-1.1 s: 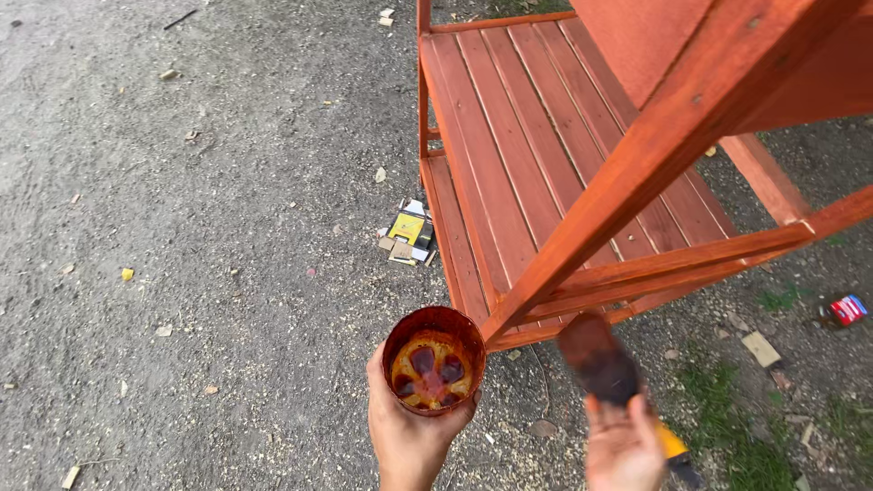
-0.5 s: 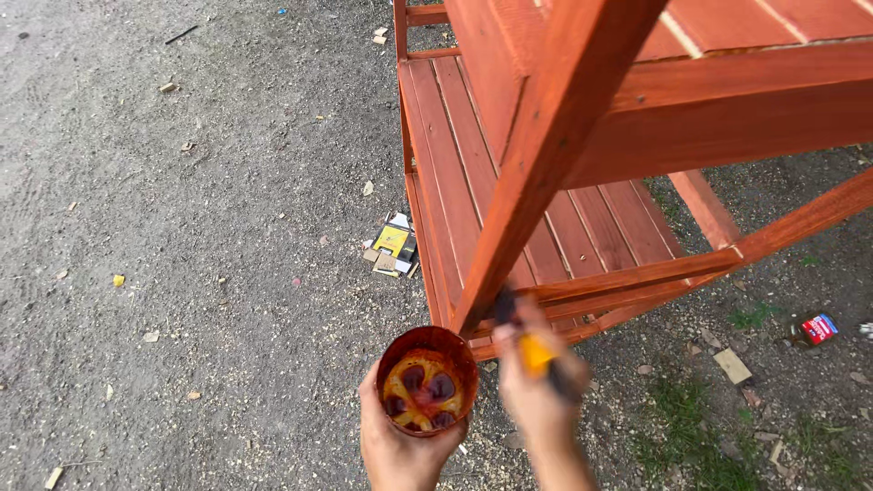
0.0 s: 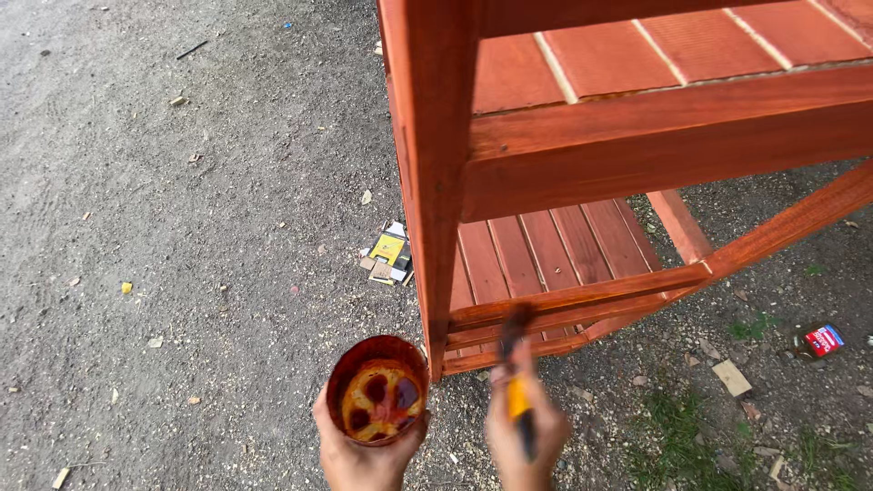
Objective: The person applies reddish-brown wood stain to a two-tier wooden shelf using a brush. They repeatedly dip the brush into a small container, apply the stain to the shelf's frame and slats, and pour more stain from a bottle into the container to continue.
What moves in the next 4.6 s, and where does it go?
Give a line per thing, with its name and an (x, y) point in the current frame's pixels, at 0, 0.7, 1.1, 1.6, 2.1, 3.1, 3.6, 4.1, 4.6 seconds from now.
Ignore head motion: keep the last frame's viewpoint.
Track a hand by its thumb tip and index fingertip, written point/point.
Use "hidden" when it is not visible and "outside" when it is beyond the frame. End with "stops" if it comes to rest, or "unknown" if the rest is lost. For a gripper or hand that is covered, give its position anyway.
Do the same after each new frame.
small stain-coated plastic cup: (378, 390) (400, 399) (397, 405) (462, 411) (558, 388) (578, 354) (513, 377) (472, 383) (369, 398)
paintbrush with yellow and black handle: (516, 382) (638, 360) (495, 424) (655, 329) (644, 338) (738, 289) (816, 262) (629, 285) (507, 329)
left hand: (426, 415)/(347, 369) (452, 426)/(372, 380) (451, 421)/(370, 390) (511, 434)/(434, 385) (591, 425)/(512, 355) (605, 396)/(529, 318) (516, 389)/(464, 344) (448, 374)/(436, 348) (392, 412)/(322, 373)
right hand: (504, 378)/(525, 351) (618, 342)/(636, 339) (484, 421)/(494, 384) (642, 332)/(650, 315) (657, 352)/(641, 311) (755, 299)/(727, 250) (825, 274)/(796, 229) (635, 272)/(628, 271) (496, 317)/(499, 301)

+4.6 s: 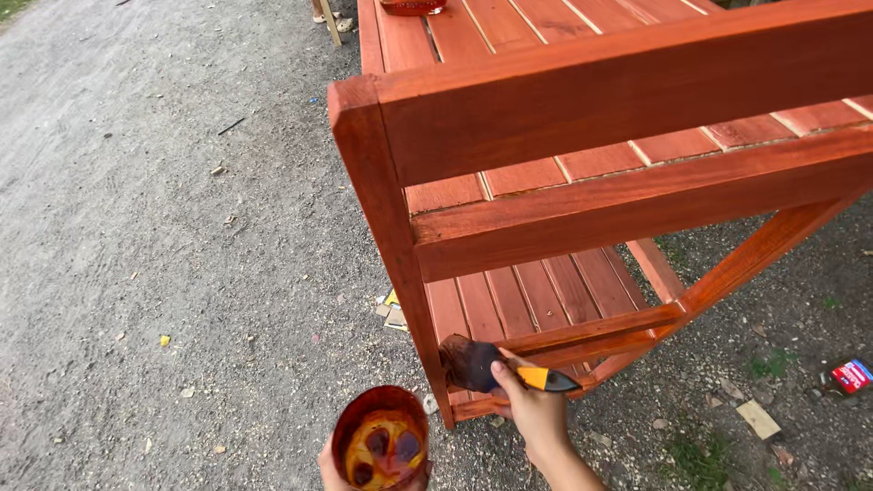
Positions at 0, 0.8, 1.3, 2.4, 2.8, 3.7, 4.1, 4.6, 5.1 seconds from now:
small stain-coated plastic cup: (381, 439) (391, 461) (399, 449) (405, 447) (381, 442) (413, 460) outside outside (544, 448)
paintbrush with yellow and black handle: (507, 370) (518, 399) (500, 390) (578, 412) (636, 402) outside outside outside (637, 436)
left hand: (401, 452)/(338, 416) (439, 481)/(367, 444) (446, 471)/(375, 435) (453, 468)/(385, 433) (427, 460)/(355, 429) outside/(382, 418) outside/(490, 449) outside/(576, 467) (562, 475)/(510, 419)
right hand: (495, 359)/(499, 344) (494, 385)/(503, 370) (486, 385)/(494, 369) (572, 398)/(573, 408) (631, 388)/(641, 401) outside/(572, 463) outside outside (654, 446)/(620, 407)

